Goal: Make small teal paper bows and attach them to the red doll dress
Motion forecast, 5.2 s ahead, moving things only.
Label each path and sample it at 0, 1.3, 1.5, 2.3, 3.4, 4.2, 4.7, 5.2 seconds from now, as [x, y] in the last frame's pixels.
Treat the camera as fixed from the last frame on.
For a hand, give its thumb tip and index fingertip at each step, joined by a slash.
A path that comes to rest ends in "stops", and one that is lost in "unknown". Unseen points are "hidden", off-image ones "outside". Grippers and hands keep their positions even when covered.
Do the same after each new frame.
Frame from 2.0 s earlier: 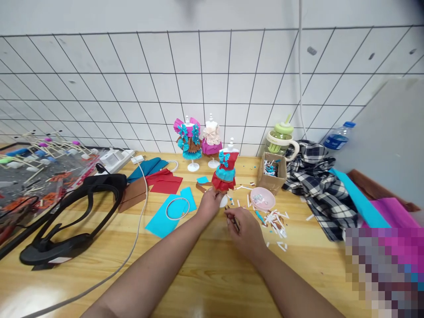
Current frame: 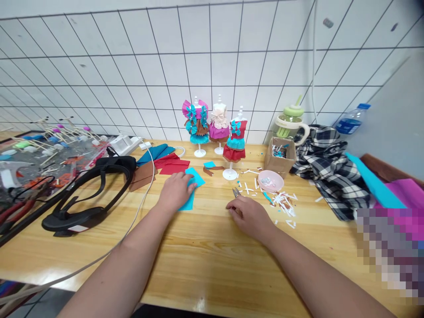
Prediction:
black thread snips: [238, 198] [237, 194] [237, 193] [238, 193] [238, 193] [242, 199] [246, 202] [237, 204]
small teal paper piece: [209, 164] [209, 164] [211, 165] [225, 210] [239, 220] [220, 203] stops
left hand: [195, 185]/[192, 180] [206, 160]/[205, 159] [208, 162]/[206, 161] [224, 197]/[222, 201] [232, 229]/[240, 216] [223, 206]/[224, 195] stops
right hand: [233, 210]/[228, 210] [229, 210]/[224, 209] [230, 209]/[224, 208] [226, 208]/[226, 206] [239, 214]/[243, 215] [248, 202]/[252, 201] [254, 204]/[255, 203] [239, 199]/[241, 209]

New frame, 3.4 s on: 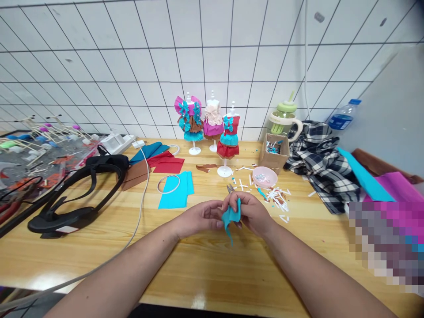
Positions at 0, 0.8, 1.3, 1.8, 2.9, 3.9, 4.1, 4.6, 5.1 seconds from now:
black thread snips: [231, 190] [237, 196] [241, 199] [231, 200] [226, 206] stops
small teal paper piece: [231, 216] [213, 200] [210, 201] [210, 201] [212, 205] stops
left hand: [225, 225]/[233, 212] [216, 202]/[217, 192] [214, 198]/[215, 192] [215, 199]/[214, 191] [219, 203]/[217, 194] [220, 205]/[218, 195] stops
right hand: [231, 211]/[235, 211] [242, 199]/[246, 198] [248, 200]/[250, 200] [233, 196]/[235, 206] [227, 201]/[232, 216] [226, 201]/[231, 217] [226, 202]/[231, 217] [225, 203]/[229, 217] [225, 203]/[227, 216]

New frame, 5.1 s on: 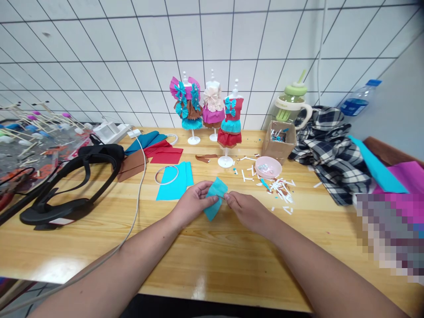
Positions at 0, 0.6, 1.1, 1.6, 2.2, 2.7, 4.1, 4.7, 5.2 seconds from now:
black thread snips: [225, 197] [226, 197] [226, 198] [227, 196] [227, 198] [226, 199] [237, 190] [245, 179] [229, 194]
small teal paper piece: [215, 199] [215, 198] [216, 198] [214, 196] [217, 200] [218, 200] [217, 201] [223, 200] [217, 198]
left hand: [222, 199]/[220, 188] [222, 198]/[218, 184] [223, 200]/[219, 186] [221, 197]/[215, 181] [224, 201]/[220, 187] [224, 201]/[221, 187] [221, 203]/[220, 178] [225, 200]/[223, 200] [219, 193]/[217, 187]
right hand: [225, 195]/[228, 208] [227, 194]/[232, 208] [226, 195]/[228, 208] [228, 192]/[232, 207] [226, 195]/[229, 209] [225, 195]/[227, 210] [226, 190]/[229, 189] [236, 181]/[238, 180] [231, 186]/[235, 208]

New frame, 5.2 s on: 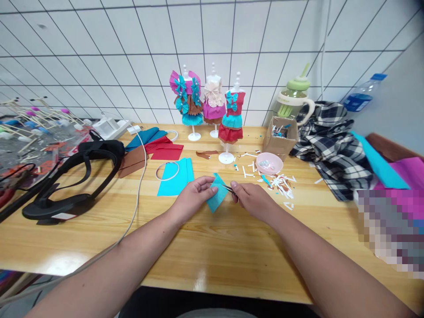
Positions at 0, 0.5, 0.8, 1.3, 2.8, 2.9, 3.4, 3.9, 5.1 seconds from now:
black thread snips: [230, 189] [226, 188] [227, 189] [227, 188] [226, 190] [227, 190] [229, 185] [228, 188] [238, 186]
left hand: [220, 189]/[218, 182] [223, 192]/[221, 184] [223, 191]/[220, 183] [224, 193]/[221, 183] [225, 195]/[220, 184] [225, 195]/[220, 184] [223, 194]/[220, 180] [224, 197]/[221, 181] [219, 190]/[213, 171]
right hand: [231, 182]/[236, 204] [228, 185]/[233, 202] [226, 186]/[230, 202] [225, 186]/[230, 202] [224, 188]/[229, 202] [224, 188]/[230, 202] [229, 183]/[232, 199] [227, 186]/[230, 201] [238, 190]/[231, 189]

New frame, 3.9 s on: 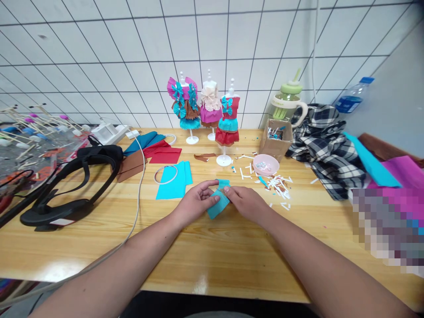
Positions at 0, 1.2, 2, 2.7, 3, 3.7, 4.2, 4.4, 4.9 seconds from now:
black thread snips: [225, 190] [235, 188] [232, 184] [223, 193] stops
thin white tape roll: [166, 174] [166, 174] [168, 170] [192, 167] [215, 181] [211, 185] [208, 185] [209, 186] [214, 184]
small teal paper piece: [219, 201] [216, 189] [207, 193] stops
left hand: [221, 199]/[219, 183] [217, 193]/[211, 173] [175, 178]/[179, 175] [195, 176]/[194, 176] [215, 193]/[215, 191] [215, 202]/[220, 200] [213, 197]/[219, 197] [212, 194]/[216, 196] [211, 188]/[214, 197]
right hand: [225, 188]/[228, 203] [236, 192]/[229, 191] [235, 191]/[228, 181] [228, 194]/[224, 183] [223, 192]/[224, 177] [222, 196]/[222, 190] [225, 190]/[223, 190] [226, 190]/[225, 192] [226, 194]/[223, 199]

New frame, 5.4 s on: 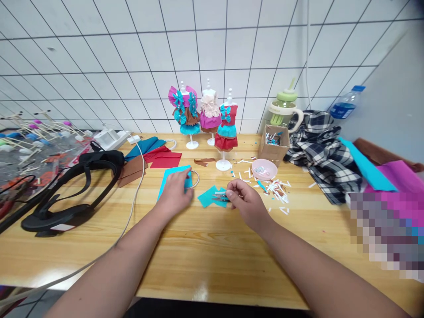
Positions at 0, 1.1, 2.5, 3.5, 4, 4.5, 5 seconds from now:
short white tape strip: [230, 185] [217, 191] [214, 198] [215, 199] [214, 200] [217, 201] [219, 200]
left hand: [192, 187]/[193, 170] [217, 199]/[222, 202] [212, 198]/[214, 200] [214, 198]/[216, 204] [214, 200]/[214, 207] [214, 202]/[217, 206] [220, 201]/[220, 204]
right hand: [227, 191]/[228, 195] [230, 191]/[227, 185] [219, 201]/[212, 199] [220, 202]/[215, 200] [219, 202]/[216, 200] [221, 201]/[218, 202] [223, 201]/[222, 201]

